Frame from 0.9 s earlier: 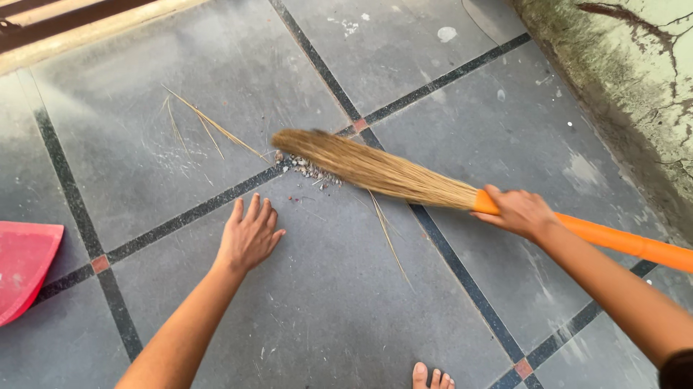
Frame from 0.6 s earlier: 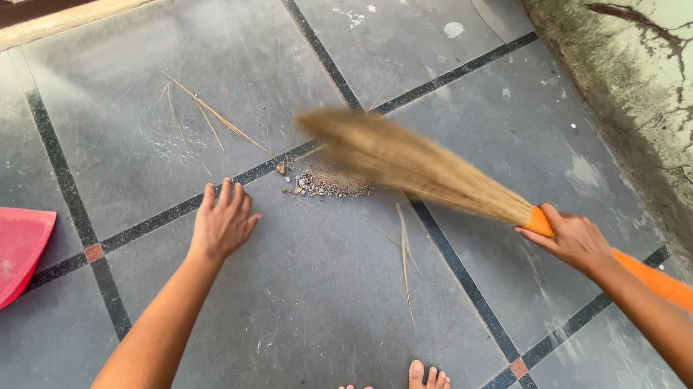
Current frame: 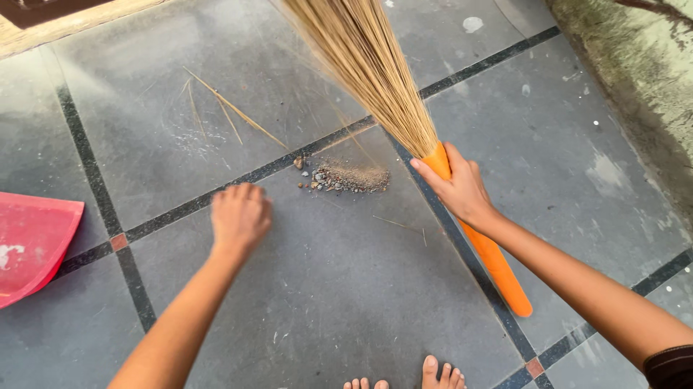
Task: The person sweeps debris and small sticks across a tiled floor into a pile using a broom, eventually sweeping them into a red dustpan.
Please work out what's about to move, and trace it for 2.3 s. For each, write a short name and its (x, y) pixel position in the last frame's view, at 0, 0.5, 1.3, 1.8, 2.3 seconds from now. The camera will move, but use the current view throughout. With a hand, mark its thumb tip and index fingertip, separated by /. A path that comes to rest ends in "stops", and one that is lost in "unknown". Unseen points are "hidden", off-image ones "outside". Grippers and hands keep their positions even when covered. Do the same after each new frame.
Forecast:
grass broom with orange handle: (427, 149) (469, 190) (508, 251) (442, 244) (445, 244)
thin straw sticks: (352, 135) (271, 139) (271, 139) (278, 134) hidden
left hand: (267, 202)/(257, 194) (333, 152)/(293, 110) (220, 175)/(212, 150) (297, 130)/(287, 124) (261, 116)/(239, 109)
right hand: (415, 163)/(431, 159) (457, 204)/(473, 196) (513, 267)/(521, 239) (441, 259)/(454, 236) (444, 259)/(453, 234)

